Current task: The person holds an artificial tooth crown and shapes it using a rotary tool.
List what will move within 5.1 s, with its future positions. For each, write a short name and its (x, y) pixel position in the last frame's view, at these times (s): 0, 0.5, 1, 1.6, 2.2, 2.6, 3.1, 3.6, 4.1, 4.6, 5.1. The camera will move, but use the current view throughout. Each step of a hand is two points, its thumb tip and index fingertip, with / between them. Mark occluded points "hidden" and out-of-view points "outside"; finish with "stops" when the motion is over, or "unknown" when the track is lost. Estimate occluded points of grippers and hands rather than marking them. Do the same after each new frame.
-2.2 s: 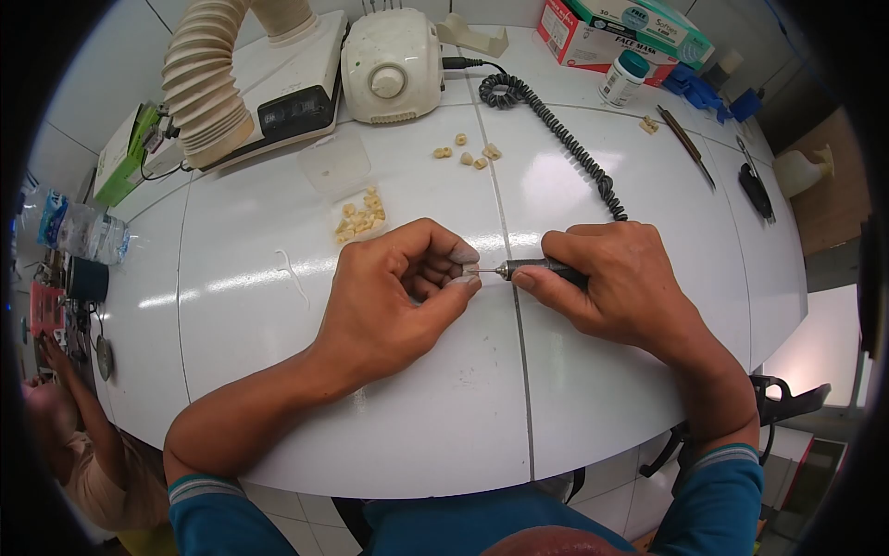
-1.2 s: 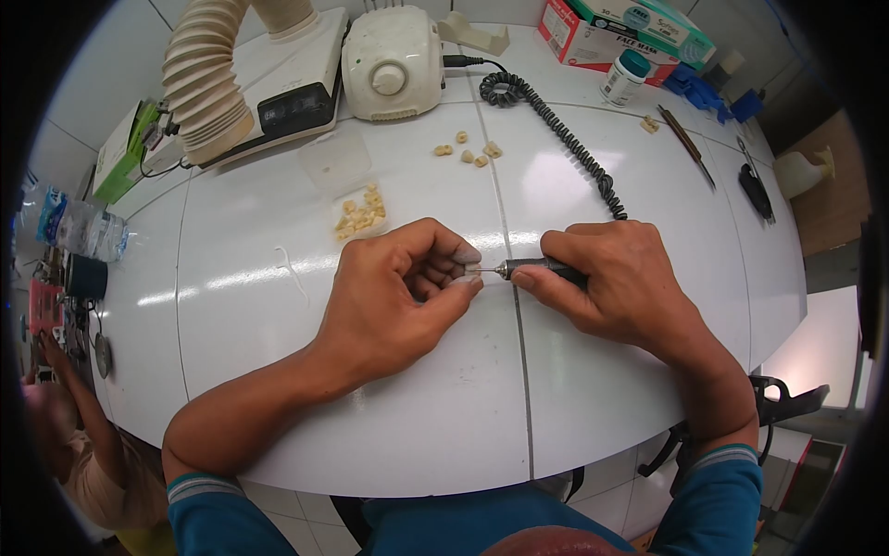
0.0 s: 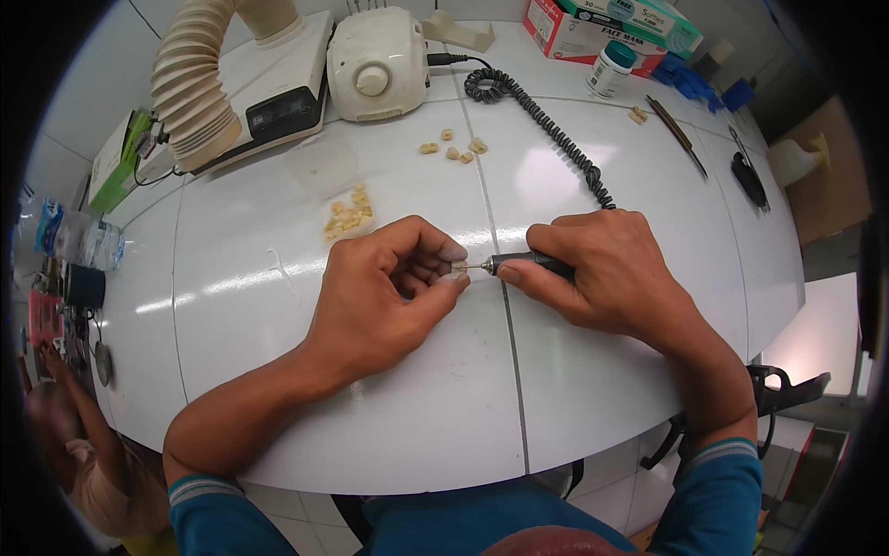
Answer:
black corded rotary handpiece: (533, 260) (547, 225) (559, 197) (553, 199) (565, 222) (556, 236) (561, 242) (558, 244) (544, 263) (540, 268) (536, 270)
small ivory tooth crown: (458, 267) (457, 266) (444, 252) (440, 239) (458, 255) (453, 261) stops
left hand: (462, 281)/(452, 263) (457, 281)/(451, 261) (444, 271)/(449, 244) (436, 253)/(442, 223) (445, 274)/(454, 245) (443, 280)/(443, 256) (433, 279)/(426, 257) (440, 286)/(433, 263) (447, 285)/(445, 253) stops
right hand: (507, 271)/(559, 271) (524, 226)/(569, 250) (537, 212)/(572, 204) (542, 213)/(571, 204) (555, 236)/(571, 220) (538, 249)/(556, 230) (546, 257)/(558, 231) (545, 260)/(557, 232) (517, 286)/(554, 259) (512, 291)/(552, 267) (510, 293)/(547, 268)

